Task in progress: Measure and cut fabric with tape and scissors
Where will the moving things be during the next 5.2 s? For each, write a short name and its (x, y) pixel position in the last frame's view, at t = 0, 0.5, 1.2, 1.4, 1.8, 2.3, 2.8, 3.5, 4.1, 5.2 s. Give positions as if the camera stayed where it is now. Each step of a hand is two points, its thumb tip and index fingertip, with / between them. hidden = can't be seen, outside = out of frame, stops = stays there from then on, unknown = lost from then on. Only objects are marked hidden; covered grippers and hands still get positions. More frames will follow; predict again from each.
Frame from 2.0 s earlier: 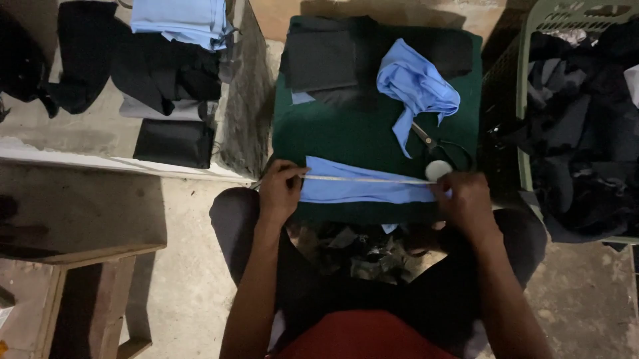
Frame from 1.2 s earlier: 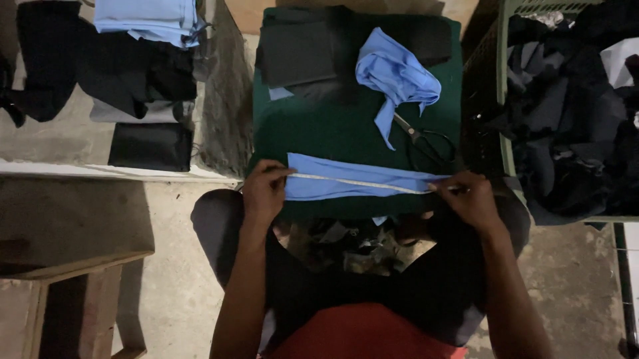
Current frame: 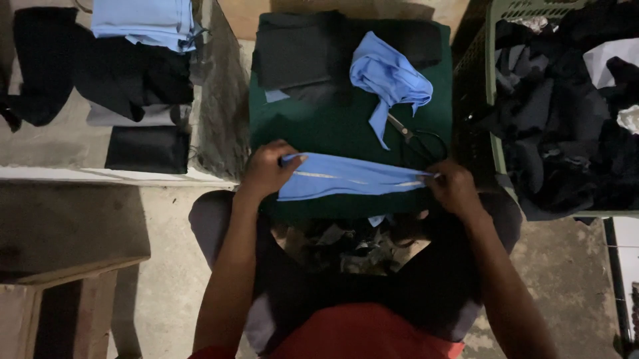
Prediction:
light blue fabric strip: (349, 177) (334, 176) (339, 161) (336, 162) (337, 163) (332, 161) stops
white measuring tape: (359, 181) (355, 184) (355, 184) (355, 184) (355, 184) (359, 186) (358, 185) (336, 159) (334, 164) (329, 163)
left hand: (303, 158)/(300, 160) (273, 153)/(268, 160) (299, 177)/(298, 167) (300, 185)/(295, 162) (306, 198)/(289, 157) (303, 205)/(302, 198) (285, 202)/(288, 200) (271, 168)/(265, 156) (261, 159)/(260, 156) (255, 156)/(251, 155)
right hand: (424, 178)/(427, 173) (415, 173)/(416, 177) (409, 149)/(413, 151) (412, 145)/(416, 149) (416, 164)/(438, 166) (416, 186)/(430, 193) (432, 170)/(434, 175) (403, 158)/(408, 166) (397, 159)/(404, 168) (398, 163)/(407, 162)

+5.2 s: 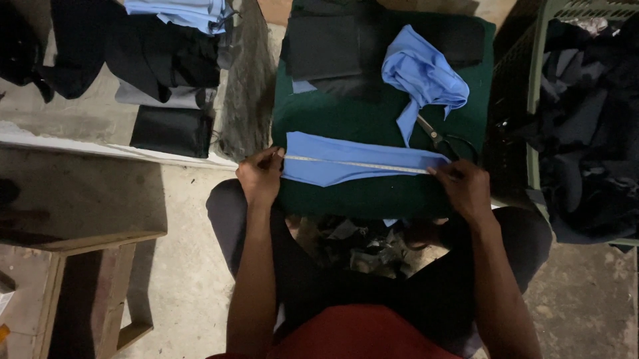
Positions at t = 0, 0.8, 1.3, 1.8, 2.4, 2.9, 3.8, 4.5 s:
white measuring tape: (357, 165) (358, 165) (360, 164) (367, 163) (369, 163) (368, 162) (371, 163) (375, 166)
right hand: (431, 170)/(440, 170) (431, 170)/(442, 168) (438, 166)/(445, 165) (451, 165)/(453, 164) (459, 165)/(464, 159) (456, 161)/(467, 161) (457, 159)/(470, 160) (468, 157)/(472, 160)

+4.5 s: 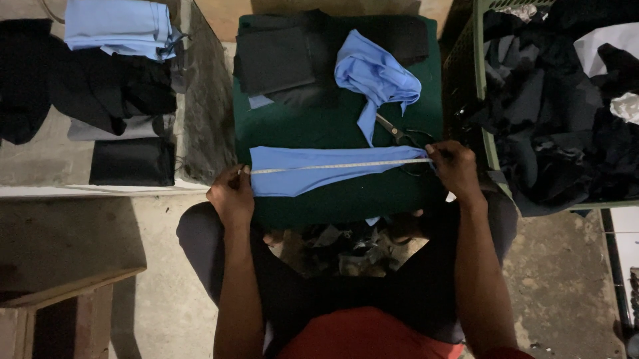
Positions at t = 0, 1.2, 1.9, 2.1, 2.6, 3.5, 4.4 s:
white measuring tape: (339, 166) (345, 177) (339, 176) (339, 177) (336, 178) (334, 167) (329, 170)
right hand: (426, 145)/(430, 147) (426, 154)/(430, 149) (412, 153)/(414, 150) (415, 154)/(418, 151) (396, 193)/(403, 179) (413, 160)/(418, 161) (408, 162)/(419, 160)

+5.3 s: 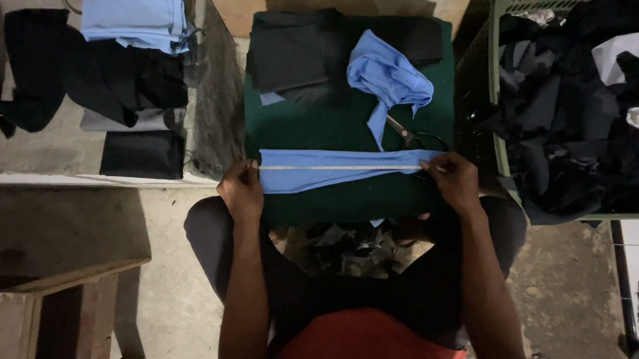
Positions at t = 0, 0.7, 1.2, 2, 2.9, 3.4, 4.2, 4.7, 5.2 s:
light blue fabric strip: (338, 167) (338, 167) (338, 167) (338, 167) (340, 165) (339, 154) (248, 139) (305, 140) (303, 156)
white measuring tape: (340, 168) (341, 167) (347, 167) (347, 166) (344, 167) (361, 162) (243, 211) stops
left hand: (253, 162)/(252, 161) (252, 161)/(252, 160) (253, 162)/(252, 162) (310, 143)/(301, 134) (418, 156)/(426, 146) (352, 125)/(354, 110) (224, 124)/(196, 98) (289, 129)/(296, 104) (292, 134)/(318, 111)
right hand: (422, 164)/(431, 163) (423, 161)/(435, 159) (437, 159)/(444, 154) (435, 155)/(443, 154) (435, 158)/(440, 154) (419, 156)/(427, 153) (296, 144)/(302, 137) (321, 146)/(320, 157) (306, 163)/(307, 177)

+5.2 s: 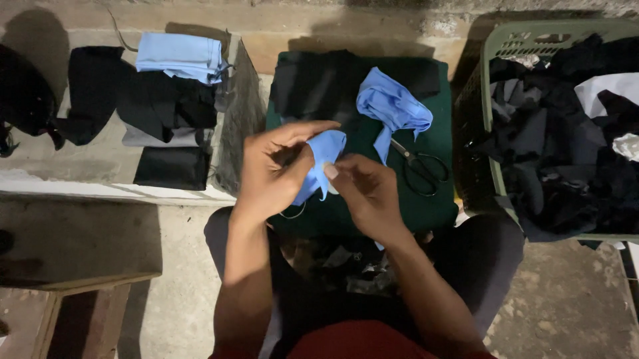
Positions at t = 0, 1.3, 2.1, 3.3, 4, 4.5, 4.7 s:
light blue fabric strip: (321, 165) (368, 212) (365, 211) (377, 209) (361, 207) (358, 212) (355, 211)
black-handled scissors: (413, 162) (413, 162) (413, 162) (413, 162) (416, 163) (417, 168) (420, 179)
left hand: (313, 143)/(336, 123) (351, 194)/(359, 180) (356, 191)/(352, 189) (375, 199)/(368, 185) (360, 195)/(358, 197) stops
right hand: (322, 170)/(324, 181) (383, 191)/(377, 180) (372, 198)/(378, 196) (375, 186)/(378, 189) (424, 180)/(435, 167) (417, 196)/(436, 176) (423, 205)/(436, 201)

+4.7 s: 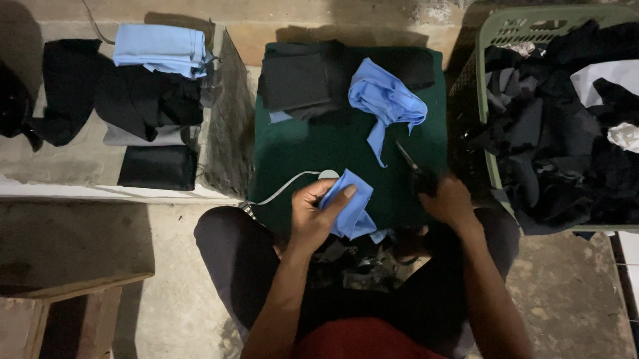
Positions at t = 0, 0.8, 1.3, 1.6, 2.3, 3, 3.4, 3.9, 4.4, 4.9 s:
light blue fabric strip: (351, 206) (354, 200) (355, 193) (355, 197) (357, 207) (354, 210) (350, 208) (351, 210) (353, 214) (351, 215)
black-handled scissors: (416, 171) (414, 170) (411, 173) (411, 173) (414, 171) (418, 181) (414, 247) (403, 254) (401, 245) (394, 243)
left hand: (357, 192)/(354, 192) (341, 181)/(349, 193) (347, 175)/(343, 210) (349, 177)/(344, 215) (366, 189)/(361, 177) (365, 195)/(358, 164) (356, 188)/(351, 159) (358, 196)/(353, 163) (362, 203)/(360, 171) (363, 206)/(360, 173)
right hand: (419, 197)/(432, 193) (403, 181)/(426, 182) (356, 215)/(349, 202) (354, 215)/(348, 207) (411, 182)/(433, 171) (403, 201)/(429, 182) (439, 255)/(398, 252) (448, 272)/(377, 257) (429, 231)/(383, 248) (431, 233)/(376, 247)

